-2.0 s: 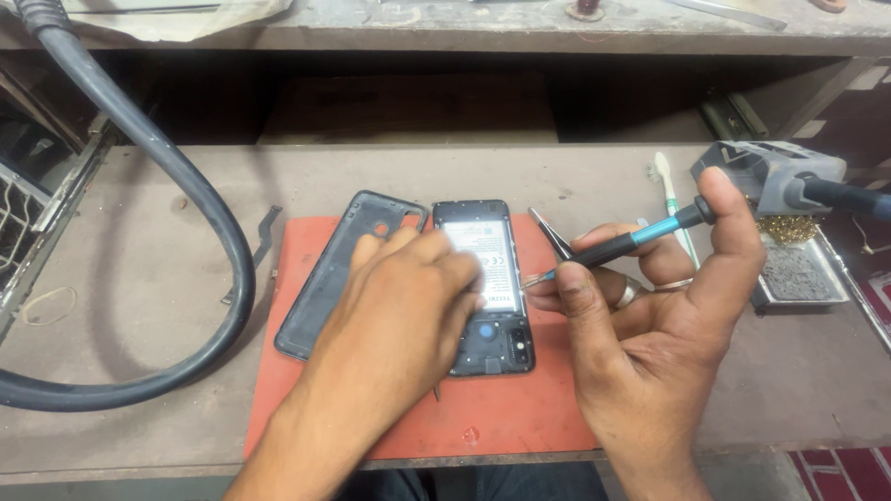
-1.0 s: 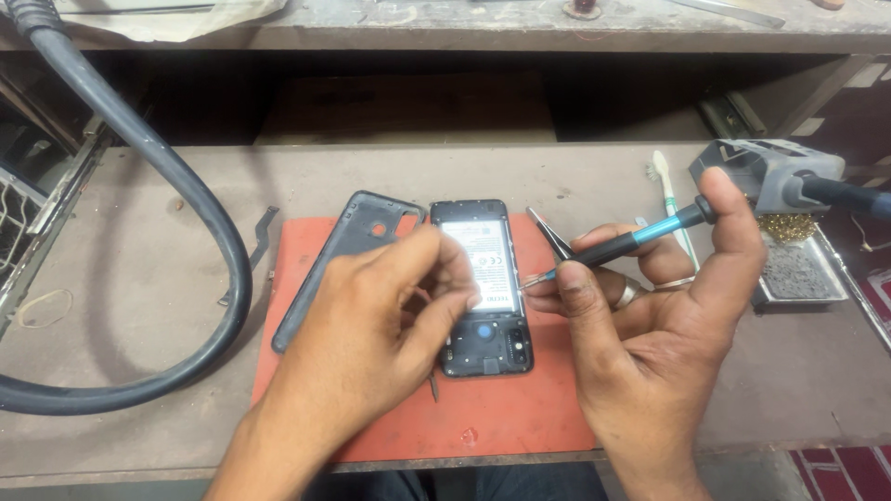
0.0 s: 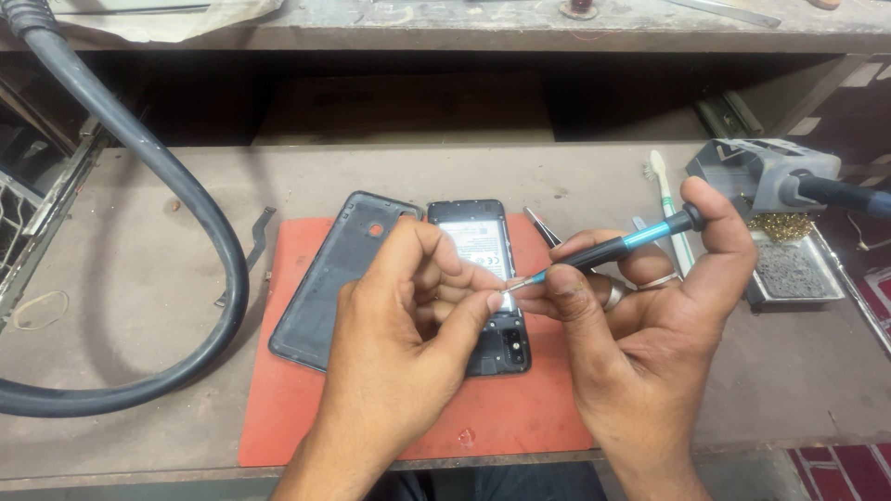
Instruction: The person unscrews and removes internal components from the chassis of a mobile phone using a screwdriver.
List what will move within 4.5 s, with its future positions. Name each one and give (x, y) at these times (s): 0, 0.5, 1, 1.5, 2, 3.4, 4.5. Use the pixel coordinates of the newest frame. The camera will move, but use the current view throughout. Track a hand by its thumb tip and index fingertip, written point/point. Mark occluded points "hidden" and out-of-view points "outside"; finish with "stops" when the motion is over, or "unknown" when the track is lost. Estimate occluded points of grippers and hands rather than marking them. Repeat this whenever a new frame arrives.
black and blue screwdriver: (610, 250) (617, 249) (625, 251) (633, 259) (604, 303) (639, 334) (646, 330)
tiny screw: (504, 291) (509, 291) (512, 289) (525, 308) hidden hidden hidden
left hand: (487, 289)/(456, 277) (497, 292)/(471, 267) (500, 297)/(507, 259) (521, 307)/(524, 274) (500, 358)/(546, 306) (508, 375)/(495, 393) (500, 381)/(504, 379)
right hand: (565, 270)/(680, 191) (562, 269)/(688, 192) (565, 265)/(697, 193) (573, 284)/(703, 197) (564, 336)/(651, 231) (590, 355)/(700, 276) (603, 348)/(704, 270)

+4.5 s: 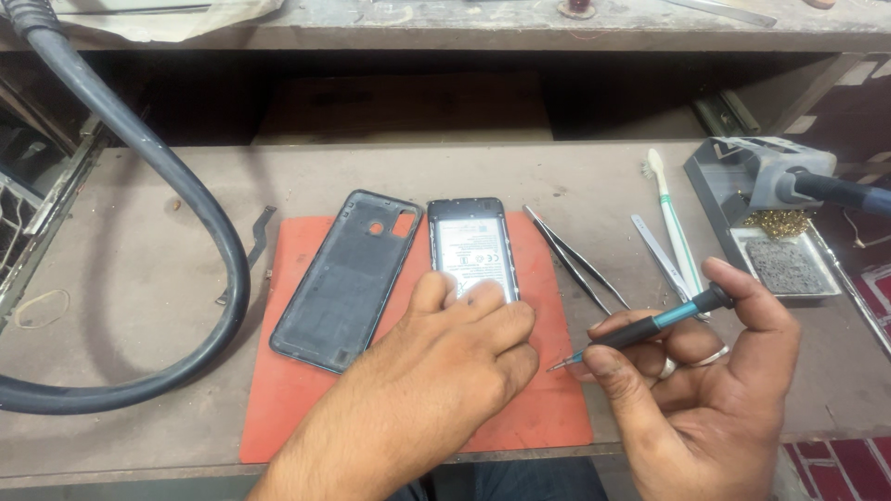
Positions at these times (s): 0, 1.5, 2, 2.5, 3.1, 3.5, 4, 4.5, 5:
black and blue screwdriver: (645, 328) (681, 317) (686, 319) (686, 319) (678, 329) (649, 347) (621, 367) (613, 387) (609, 386)
tiny screw: hidden (565, 351) (568, 346) (568, 344) (552, 351) (539, 365) (529, 371) stops
left hand: (500, 379)/(503, 378) (546, 338)/(525, 330) (549, 343)/(523, 331) (549, 342)/(523, 329) (524, 348)/(519, 314) (490, 359)/(534, 316) (468, 358)/(531, 325) (455, 369)/(528, 346) (457, 368)/(533, 349)
right hand: (602, 347)/(703, 268) (619, 340)/(757, 261) (625, 332)/(766, 264) (625, 329)/(764, 263) (616, 337)/(768, 281) (592, 359)/(734, 297) (571, 381)/(705, 332) (562, 391)/(686, 367) (563, 390)/(680, 365)

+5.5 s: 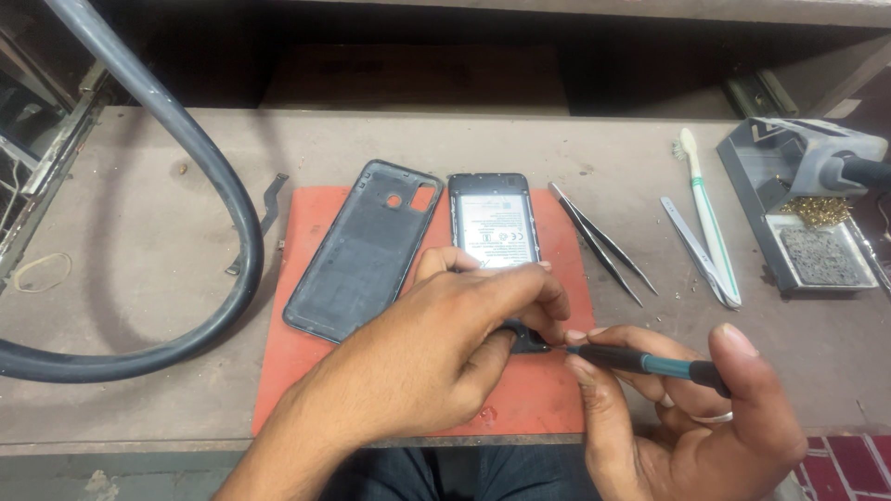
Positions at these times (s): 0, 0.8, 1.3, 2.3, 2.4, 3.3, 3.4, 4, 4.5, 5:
black and blue screwdriver: (633, 360) (621, 354) (612, 333) (605, 313) (611, 312) (602, 305) (600, 304) (605, 301) (606, 307) (611, 309)
left hand: (491, 339)/(556, 323) (509, 343)/(561, 305) (511, 344)/(554, 294) (495, 329)/(501, 307) (492, 332)/(497, 311) (498, 334)/(497, 316) (498, 334)/(497, 313) (497, 337)/(499, 316) (500, 335)/(499, 318) (503, 332)/(499, 327)
right hand: (585, 369)/(716, 337) (584, 364)/(690, 317) (592, 359)/(666, 271) (629, 316)/(650, 255) (619, 322)/(653, 260) (638, 305)/(645, 262) (624, 298)/(640, 262) (625, 303)/(642, 260) (638, 296)/(648, 268) (623, 291)/(658, 265)

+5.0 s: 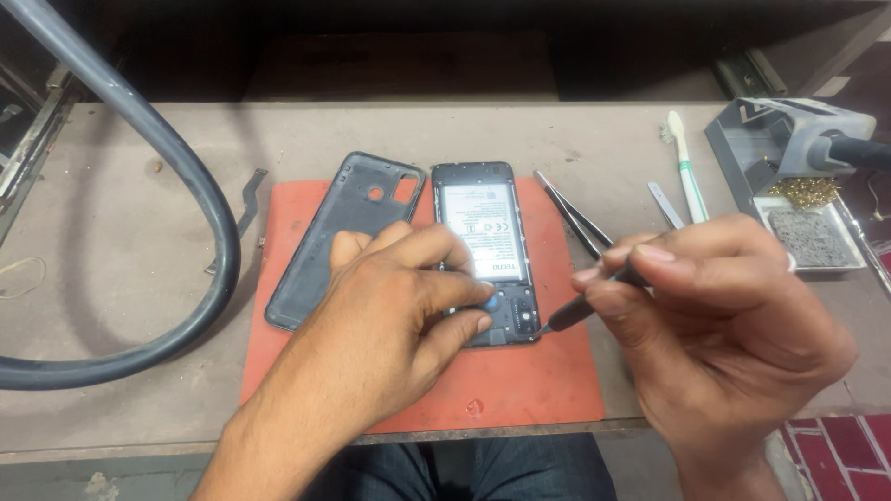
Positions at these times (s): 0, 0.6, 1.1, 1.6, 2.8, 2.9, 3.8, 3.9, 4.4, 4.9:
right hand: (605, 279)/(638, 251) (605, 287)/(629, 262) (588, 285)/(621, 255) (606, 291)/(622, 263) (612, 287)/(629, 257) (609, 283)/(628, 256) (611, 286)/(624, 261) (604, 286)/(622, 260) (606, 285)/(639, 264) (608, 295)/(635, 274)

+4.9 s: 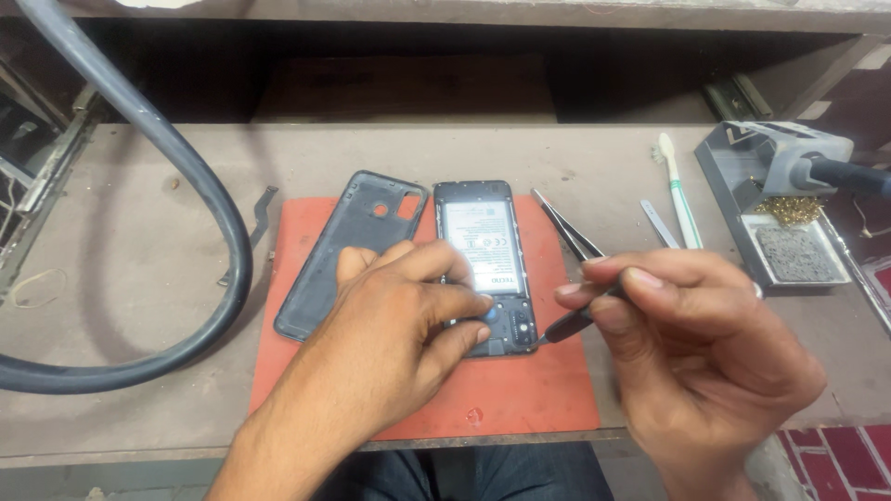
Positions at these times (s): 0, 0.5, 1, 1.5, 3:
black and blue screwdriver: (588, 312) (582, 310) (608, 251) (600, 260) hidden
dark phone back cover: (343, 252) (343, 252) (343, 252) (371, 245) (542, 249)
left hand: (481, 337)/(484, 328) (481, 338)/(483, 324) (486, 333)/(488, 317) (404, 286)/(360, 209) (484, 338)/(512, 188)
right hand: (606, 301)/(631, 281) (597, 295)/(629, 267) (631, 277)/(653, 271) (634, 291)/(649, 277) (612, 267)/(616, 195)

